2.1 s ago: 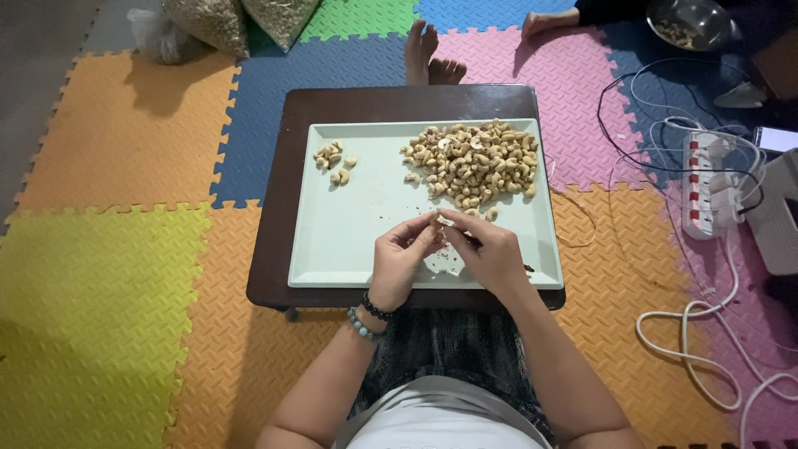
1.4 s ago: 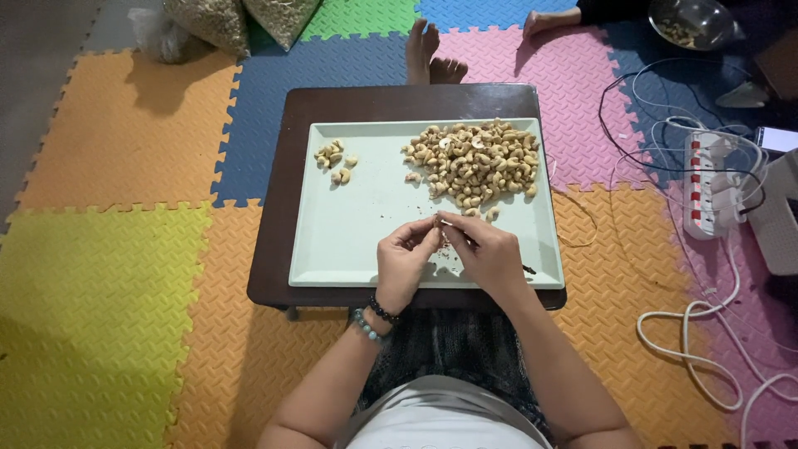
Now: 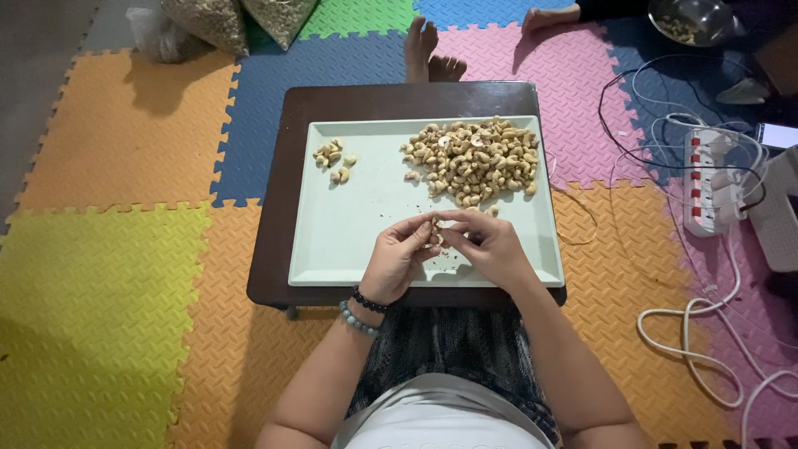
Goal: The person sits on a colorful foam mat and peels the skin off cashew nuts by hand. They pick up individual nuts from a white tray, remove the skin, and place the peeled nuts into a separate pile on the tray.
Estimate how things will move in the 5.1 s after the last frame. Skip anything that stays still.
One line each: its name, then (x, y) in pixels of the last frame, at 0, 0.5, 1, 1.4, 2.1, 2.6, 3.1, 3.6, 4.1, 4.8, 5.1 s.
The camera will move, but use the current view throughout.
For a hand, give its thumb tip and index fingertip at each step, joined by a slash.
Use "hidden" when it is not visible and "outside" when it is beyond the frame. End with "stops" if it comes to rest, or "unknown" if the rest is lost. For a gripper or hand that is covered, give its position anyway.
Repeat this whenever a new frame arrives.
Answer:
small black-handled peeling knife: (478, 238) (485, 240) (478, 240) (487, 242) (494, 242) (518, 247) (513, 247) (474, 239) (482, 236) (483, 221) (481, 238)
cashew nut: (435, 226) (437, 225) (435, 226) (437, 225) (434, 222) (362, 165) stops
cashew nut: (411, 175) (411, 175) (411, 175) (411, 175) (411, 175) (411, 175) (414, 174) (428, 211) (441, 210) (441, 225) (440, 236)
left hand: (431, 222)/(438, 215) (429, 225)/(437, 217) (431, 222)/(439, 214) (430, 224)/(438, 218) (428, 220)/(433, 205) (365, 161)/(362, 165) (414, 180)/(419, 175) (431, 217)/(431, 206) (441, 215)/(437, 205) (447, 232)/(442, 224) (443, 247)/(439, 235)
right hand: (442, 235)/(434, 214) (445, 225)/(435, 215) (443, 233)/(435, 213) (448, 222)/(435, 213) (465, 225)/(455, 204) (491, 225)/(483, 215) (483, 230)/(478, 220) (443, 228)/(434, 213) (452, 217)/(449, 206) (441, 225)/(453, 179) (443, 237)/(441, 204)

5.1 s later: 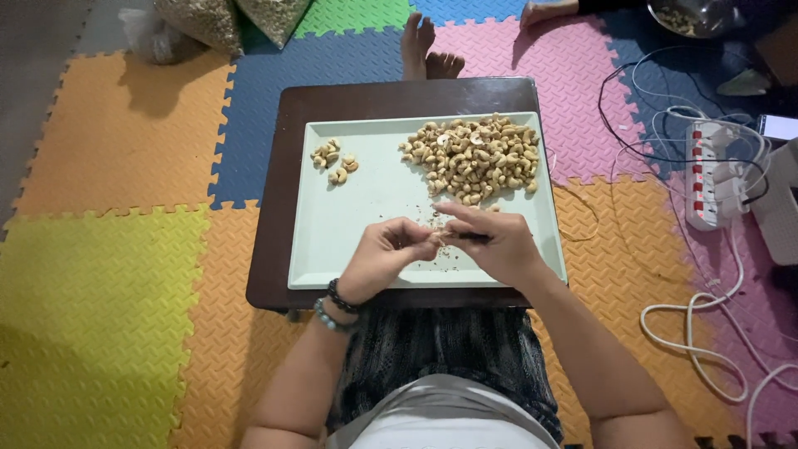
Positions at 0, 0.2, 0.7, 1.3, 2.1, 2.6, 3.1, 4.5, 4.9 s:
small black-handled peeling knife: (478, 237) (488, 224) (472, 240) (473, 241) (474, 241) (479, 235) (477, 237) stops
cashew nut: (436, 236) (420, 228) (431, 219) (430, 219) (431, 220) (434, 224) (429, 221) (433, 221) (437, 222)
left hand: (439, 246)/(435, 234) (423, 234)/(423, 221) (436, 226)/(433, 207) (437, 227)/(433, 210) (439, 227)/(436, 213) (439, 234)/(435, 217) (431, 225)/(427, 207) (436, 228)/(435, 209) (440, 229)/(441, 212)
right hand: (440, 236)/(436, 203) (451, 234)/(451, 186) (440, 226)/(434, 206) (441, 227)/(434, 208) (444, 225)/(435, 214) (453, 212)/(444, 205) (450, 223)/(445, 198) (442, 226)/(434, 214) (445, 220)/(438, 212)

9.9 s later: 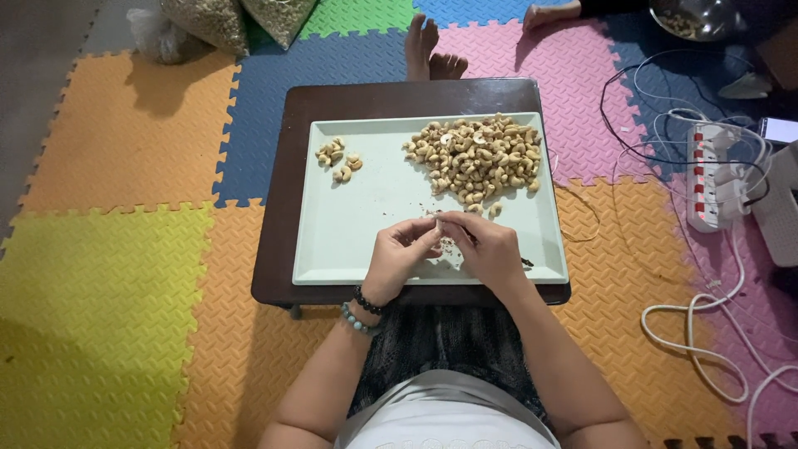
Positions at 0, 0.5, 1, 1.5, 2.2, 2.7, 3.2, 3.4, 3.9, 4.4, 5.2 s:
cashew nut: (436, 223) (436, 221) (442, 222) (433, 216) (433, 217) (437, 221) (436, 217) (360, 168) (328, 168) stops
cashew nut: hidden hidden hidden hidden hidden hidden hidden hidden (424, 143) (435, 174) (435, 221)
left hand: (441, 231)/(439, 221) (436, 225)/(437, 215) (440, 229)/(442, 218) (431, 221)/(436, 208) (433, 222)/(435, 210) (437, 225)/(437, 214) (435, 221)/(437, 213) (364, 169)/(365, 161) (416, 161)/(426, 152) (429, 178)/(437, 168) (430, 215)/(434, 203)
right hand: (446, 222)/(440, 215) (447, 224)/(440, 216) (451, 220)/(443, 212) (450, 223)/(443, 212) (451, 220)/(445, 207) (452, 216)/(442, 208) (453, 214)/(445, 206) (454, 219)/(445, 213) (453, 219)/(447, 212) (459, 218)/(454, 200) (447, 224)/(440, 210)

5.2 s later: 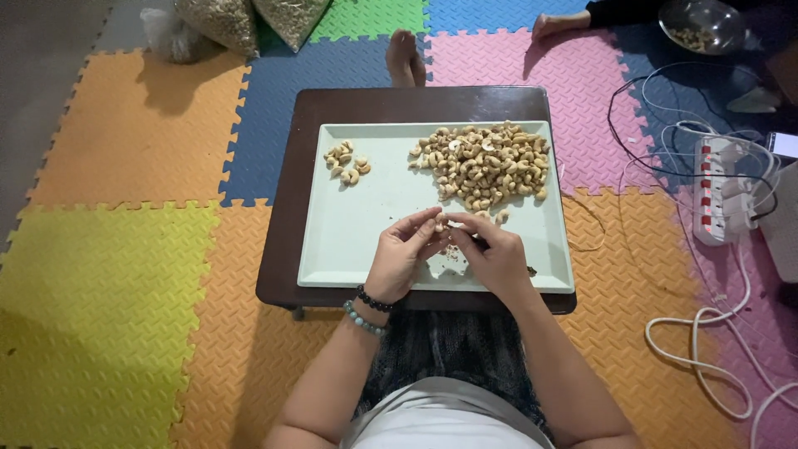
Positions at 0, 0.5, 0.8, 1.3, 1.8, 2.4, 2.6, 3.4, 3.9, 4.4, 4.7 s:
left hand: (436, 219)/(440, 208) (445, 231)/(444, 210) (447, 231)/(445, 214) (451, 232)/(442, 215) (445, 227)/(446, 219) (439, 221)/(439, 208) stops

